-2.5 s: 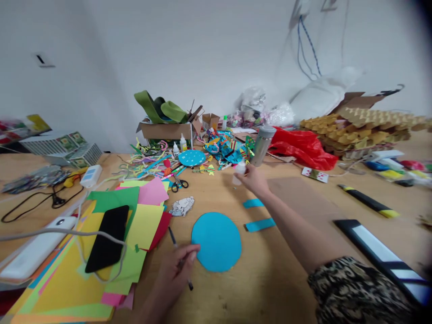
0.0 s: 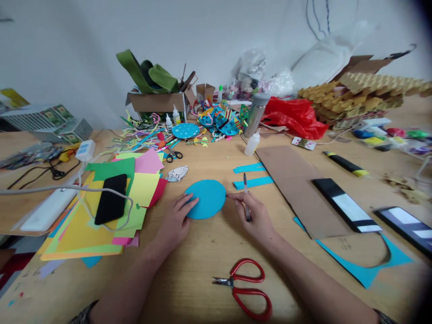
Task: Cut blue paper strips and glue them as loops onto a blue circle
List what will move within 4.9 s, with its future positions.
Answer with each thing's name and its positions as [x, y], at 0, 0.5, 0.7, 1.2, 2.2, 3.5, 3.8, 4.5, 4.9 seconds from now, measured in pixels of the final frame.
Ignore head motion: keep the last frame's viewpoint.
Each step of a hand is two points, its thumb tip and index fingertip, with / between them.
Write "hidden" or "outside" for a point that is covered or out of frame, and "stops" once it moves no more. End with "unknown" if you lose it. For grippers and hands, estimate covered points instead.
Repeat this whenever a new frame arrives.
blue paper circle with patterned back: [205, 199] [192, 207] [193, 211] [195, 226] [200, 251] [199, 256] [197, 260] [177, 194] [207, 210]
ballpoint pen: [246, 196] [231, 215] [231, 215] [231, 215] [231, 215] [231, 215] [231, 215] [231, 215] [230, 204]
red-handled scissors: [242, 284] [242, 284] [239, 284] [254, 271] [243, 245] [242, 246] [241, 245] [201, 297] [206, 296]
left hand: [187, 215]/[199, 200] [179, 202]/[179, 198] [180, 204]/[181, 198] [184, 214]/[185, 206] [191, 233]/[195, 228] [192, 236]/[195, 229] [191, 238]/[194, 232] [170, 198]/[171, 195] [193, 224]/[211, 215]
right hand: [238, 202]/[229, 198] [245, 220]/[233, 217] [246, 275]/[247, 277] [254, 270]/[253, 272] [230, 256]/[247, 253] [226, 256]/[247, 261] [226, 249]/[247, 255] [208, 291]/[208, 283] [233, 211]/[225, 195]

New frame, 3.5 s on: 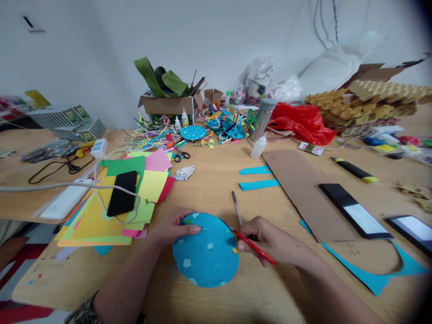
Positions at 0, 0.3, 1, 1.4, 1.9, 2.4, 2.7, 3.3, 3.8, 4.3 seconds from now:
blue paper circle with patterned back: [205, 250] [204, 253] [186, 190] [213, 207] [214, 212] [213, 212] [214, 211] [217, 212] [225, 221] [225, 217]
ballpoint pen: [238, 210] [238, 210] [238, 210] [237, 203] [250, 201] [241, 211] [241, 211] [259, 203] [265, 198] [250, 205]
red-handled scissors: [248, 242] [247, 242] [206, 290] [211, 289] stops
left hand: [200, 229]/[202, 225] [199, 231]/[201, 227] [180, 194]/[180, 191] [200, 220]/[218, 212] [194, 205]/[194, 191] [197, 211]/[198, 194] [207, 234]/[204, 205] [203, 220]/[203, 203] [218, 247]/[214, 217] [225, 246]/[215, 217]
right hand: [233, 249]/[253, 256] [233, 244]/[253, 252] [214, 284]/[214, 277] [239, 211]/[231, 195] [246, 199]/[248, 198] [232, 221]/[233, 208] [231, 224]/[232, 209] [251, 199]/[245, 197] [256, 191]/[252, 199] [238, 205]/[239, 207]

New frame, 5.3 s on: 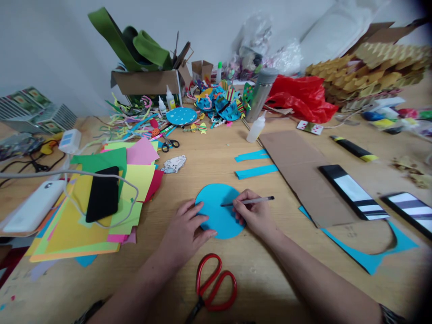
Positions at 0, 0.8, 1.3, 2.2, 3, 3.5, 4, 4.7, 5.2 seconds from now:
blue paper circle with patterned back: [221, 211] [220, 211] [220, 211] [220, 211] [221, 211] [217, 211] [212, 200] [206, 203] [202, 205]
ballpoint pen: [248, 202] [251, 202] [249, 204] [248, 204] [268, 197] [267, 195] [262, 195] [261, 198] [254, 225]
left hand: [214, 232]/[209, 221] [221, 243]/[219, 232] [221, 242]/[218, 231] [221, 242]/[219, 232] [200, 213]/[198, 202] [196, 211]/[191, 197] [194, 209]/[193, 203] [193, 206]/[196, 197] [191, 205]/[193, 194]
right hand: [231, 200]/[237, 204] [233, 199]/[239, 204] [231, 202]/[237, 207] [231, 202]/[236, 207] [256, 186]/[251, 187] [252, 183]/[250, 192] [241, 194]/[247, 190] [243, 196]/[246, 186] [245, 217]/[245, 213]

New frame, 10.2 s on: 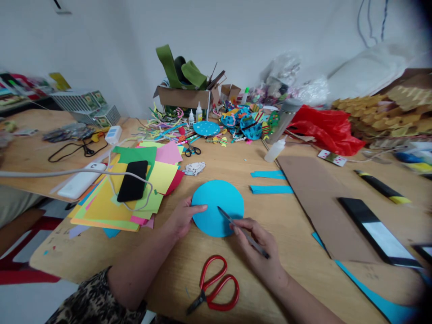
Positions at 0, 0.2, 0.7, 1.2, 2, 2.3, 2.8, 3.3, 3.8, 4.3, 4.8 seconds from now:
blue paper circle with patterned back: [218, 209] [218, 209] [213, 202] [218, 208] [227, 222] [226, 218] [223, 201] [222, 200] [220, 207] [219, 211] [221, 212]
ballpoint pen: [243, 232] [243, 232] [268, 222] [262, 217] [270, 218] [269, 217] [262, 215] [260, 215] [268, 212] [267, 213] [271, 213]
left hand: [211, 207]/[212, 199] [211, 207]/[212, 198] [204, 199]/[204, 189] [208, 204]/[209, 194] [213, 216]/[217, 222] [211, 213]/[217, 209] [205, 198]/[203, 199] [201, 195]/[198, 196] [200, 193]/[198, 194] [200, 192]/[201, 192] [203, 201]/[201, 191]
right hand: [236, 233]/[233, 226] [236, 232]/[233, 226] [262, 221]/[258, 208] [244, 217]/[248, 214] [251, 219]/[255, 219] [252, 219]/[255, 217] [247, 213]/[248, 209] [245, 213]/[246, 210] [253, 210]/[255, 206] [248, 212]/[254, 211] [253, 211]/[257, 210]

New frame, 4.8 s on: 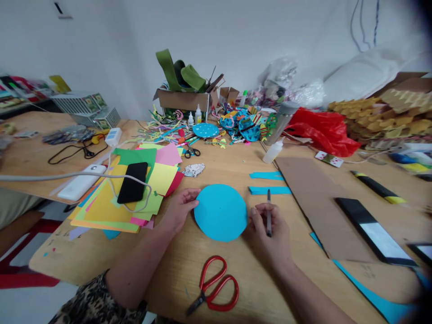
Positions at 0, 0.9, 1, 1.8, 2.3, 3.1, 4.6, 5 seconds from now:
ballpoint pen: [269, 212] [272, 228] stops
thin wooden stick: hidden hidden hidden hidden [276, 165] [289, 169] [224, 216] [223, 213]
left hand: [202, 202]/[200, 192] [205, 203]/[208, 195] [206, 204]/[209, 197] [217, 258]/[223, 212] [219, 238]/[220, 209] [218, 232]/[218, 208] [207, 203]/[208, 203] [200, 202]/[204, 201]
right hand: [251, 211]/[255, 211] [277, 241]/[262, 225] [278, 245]/[263, 230] [270, 245]/[270, 233] [281, 170]/[276, 170] [296, 182]/[294, 189] [247, 216]/[244, 223] [249, 214]/[244, 215]

